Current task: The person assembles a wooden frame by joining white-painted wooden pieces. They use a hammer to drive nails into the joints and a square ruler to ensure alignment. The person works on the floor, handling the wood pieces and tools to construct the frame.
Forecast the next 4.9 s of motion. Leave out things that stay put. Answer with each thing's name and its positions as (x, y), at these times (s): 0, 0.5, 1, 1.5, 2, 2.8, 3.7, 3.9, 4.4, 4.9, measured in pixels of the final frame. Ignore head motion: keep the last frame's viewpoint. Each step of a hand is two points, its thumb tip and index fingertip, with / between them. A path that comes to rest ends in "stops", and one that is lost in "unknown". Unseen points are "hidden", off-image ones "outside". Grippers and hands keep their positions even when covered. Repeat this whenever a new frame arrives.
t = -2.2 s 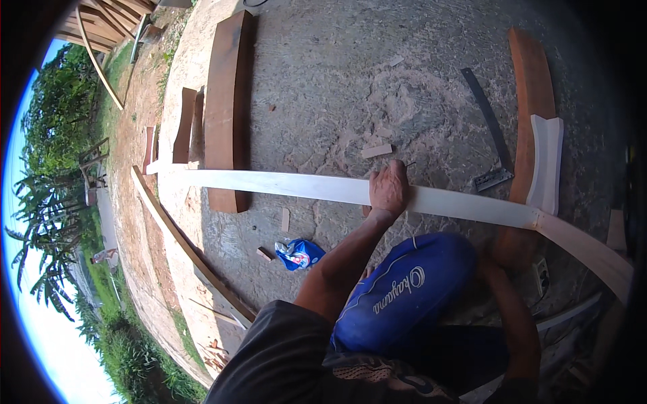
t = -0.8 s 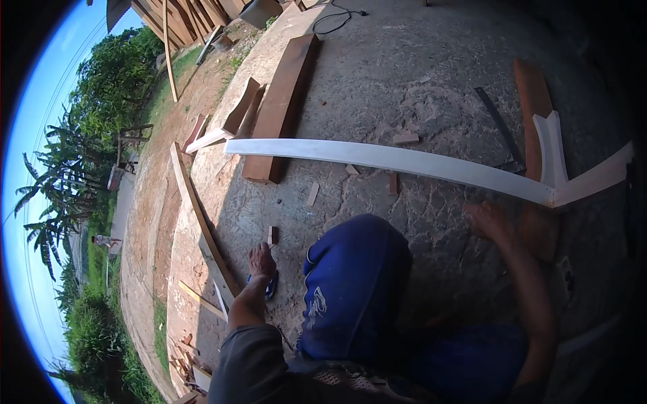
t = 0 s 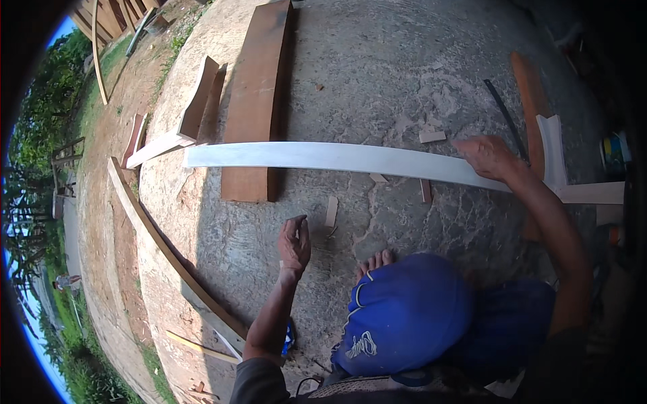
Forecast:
long white wooden frame piece: (379, 160) (345, 157) (340, 159) (334, 157) (291, 153) (259, 150) (246, 153) (250, 151) stops
white wooden frame section with two curved ends: (157, 147) (157, 147) (157, 147) (157, 147) (157, 147) (157, 132) (130, 282) (162, 302) (175, 305) (163, 292)
left hand: (304, 222)/(304, 216) (204, 194)/(208, 191) (143, 207)/(154, 217) (174, 183)/(185, 190) (154, 158)/(163, 166) (151, 125)/(155, 123) (120, 282)/(125, 274) (154, 301)/(160, 289) (169, 300)/(178, 294) (284, 206)/(238, 189)
right hand: (469, 157)/(463, 150) (377, 155)/(372, 143) (343, 153)/(340, 149) (347, 156)/(340, 146) (310, 141)/(313, 132) (286, 150)/(295, 139) (274, 139)/(285, 138) (274, 140)/(286, 138) (275, 136)/(290, 136) (276, 130)/(296, 131)

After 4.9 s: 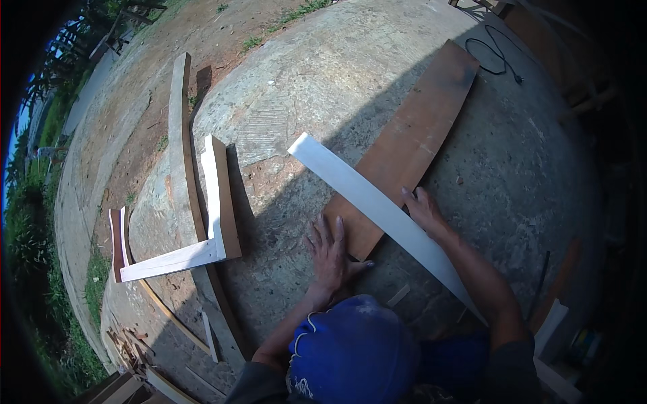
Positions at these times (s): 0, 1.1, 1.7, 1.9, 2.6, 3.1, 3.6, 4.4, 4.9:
long white wooden frame piece: (402, 229) (380, 212) (380, 212) (380, 212) (380, 212) (380, 212) (364, 213) (349, 227) (349, 222)
white wooden frame section with two curved ends: (174, 262) (174, 262) (174, 262) (174, 262) (174, 262) (171, 263) (173, 254) (125, 138) (188, 76)
wide brown wooden plank: (409, 146) (395, 131) (381, 129) (366, 121) (363, 107) (374, 103) stops
left hand: (363, 263)/(333, 220) (288, 177)/(284, 182) (298, 195)/(290, 197) (278, 178)/(276, 183) (266, 155)/(265, 159) (159, 265)/(169, 272) (156, 253)/(166, 244) (112, 131)/(116, 126) (193, 59)/(192, 58)
right hand: (403, 188)/(411, 197) (392, 166)/(393, 161) (389, 160)/(396, 145) (372, 156)/(385, 141) (355, 151)/(378, 132) (369, 149)/(383, 130) (371, 175)/(379, 156) (369, 183)/(376, 171) (361, 189)/(372, 182)

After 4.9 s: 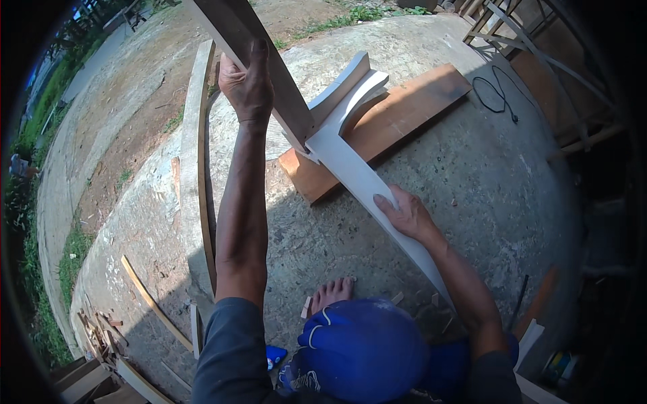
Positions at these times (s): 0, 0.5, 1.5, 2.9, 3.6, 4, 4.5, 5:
long white wooden frame piece: (392, 214) (384, 213) (381, 222) (387, 218) (439, 281) (450, 318) (416, 303) (419, 311)
white wooden frame section with two curved ends: (253, 56) (284, 60) (303, 70) (202, 19) stops
left hand: (258, 42)/(254, 41) (294, 49)/(289, 47) (320, 74)/(310, 66) (335, 174)/(314, 161) (322, 165)/(308, 157) (331, 160)/(312, 154) (300, 148)/(285, 155) (297, 146)/(280, 153)
right hand: (377, 197)/(383, 193) (372, 199)/(378, 196) (369, 202)/(374, 198) (370, 202)/(368, 185) (402, 213)/(401, 184) (491, 307)/(500, 296) (441, 358)/(444, 351) (376, 318)/(373, 310)

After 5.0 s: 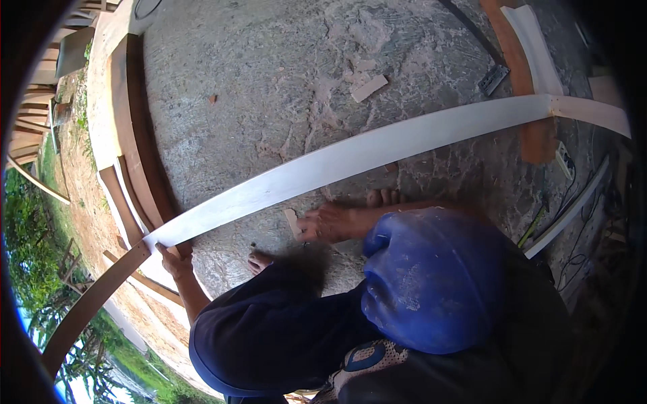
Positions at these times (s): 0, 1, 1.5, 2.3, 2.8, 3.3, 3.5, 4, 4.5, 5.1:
long white wooden frame piece: (379, 146) (387, 141) (362, 160) (340, 156) (354, 160) (294, 166) (286, 167) (351, 150) (380, 120) (373, 129)
black plastic bag: hidden (530, 273) (540, 285) (443, 1) (237, 66) (280, 75) (290, 66) (286, 83) (282, 88) (287, 84)
left hand: (155, 245)/(167, 243) (155, 235)/(175, 232) (155, 246)/(170, 249) (164, 242)/(176, 256) (162, 240)/(174, 247) (167, 234)/(166, 247) (167, 233)/(165, 236) (169, 231)/(160, 233) (172, 195)/(165, 199) (167, 205)/(163, 210)
right hand: (316, 235)/(301, 237) (536, 274)/(538, 273) (575, 278)/(576, 281) (535, 40)/(524, 27) (296, 91)/(298, 79) (284, 74)/(288, 72) (281, 52)/(279, 50) (273, 88)/(277, 88) (262, 91)/(263, 89) (456, 121)/(458, 119)

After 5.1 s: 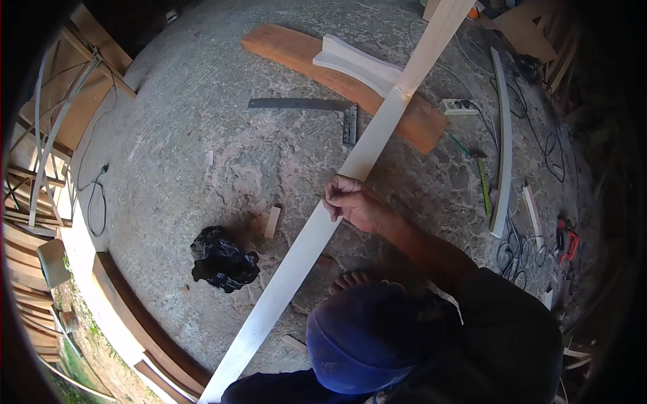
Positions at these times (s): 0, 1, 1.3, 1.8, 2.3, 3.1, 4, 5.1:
long white wooden frame piece: (315, 232) (276, 295) (262, 314) (240, 348) (230, 361) (226, 370) (224, 372) (223, 378)
green-handled hammer: (483, 182) (332, 213) (232, 232) (185, 348) (183, 369) (176, 381) (180, 388) outside
left hand: (202, 376)/(201, 381) (212, 400)/(212, 399) (212, 397)/(212, 398) (214, 394)/(215, 403) (213, 389)/(222, 402) (214, 397)/outside (213, 395)/outside (204, 403)/outside
right hand: (333, 200)/(332, 198) (471, 128)/(475, 127) (291, 208)/(297, 206) (198, 324)/(202, 313) (190, 342)/(193, 333) (180, 363)/(182, 363) (170, 373)/(175, 376) (243, 396)/(231, 395)

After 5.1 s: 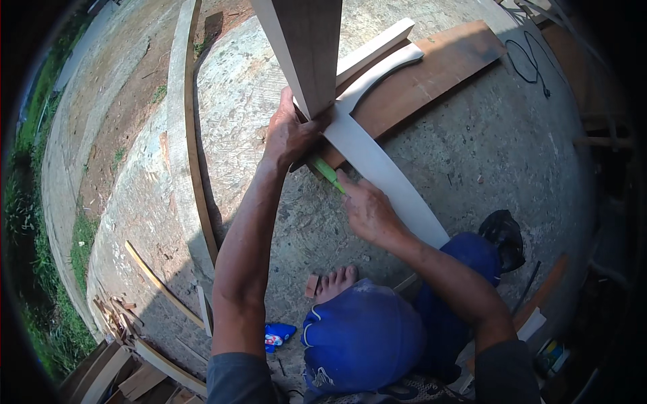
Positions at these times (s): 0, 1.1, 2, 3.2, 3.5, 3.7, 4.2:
long white wooden frame piece: (409, 205) (412, 207) (408, 205) (424, 229) (422, 221) stops
green-handled hammer: (326, 170) (327, 169) (386, 123) (415, 175) (415, 175) (415, 175) hidden
small metal nail: hidden hidden hidden (446, 176) (435, 168) (427, 162) (362, 151)
left hand: (327, 114)/(306, 89) (329, 116)/(307, 91) (334, 136)/(329, 131) (322, 136)/(299, 128) (352, 169)/(335, 152) (401, 176)/(399, 165) (350, 151)/(353, 146)
right hand: (349, 201)/(343, 174) (347, 199)/(341, 171) (399, 136)/(389, 118) (445, 180)/(446, 177) (447, 176)/(450, 175) (434, 167)/(433, 163) (389, 151)/(388, 146)

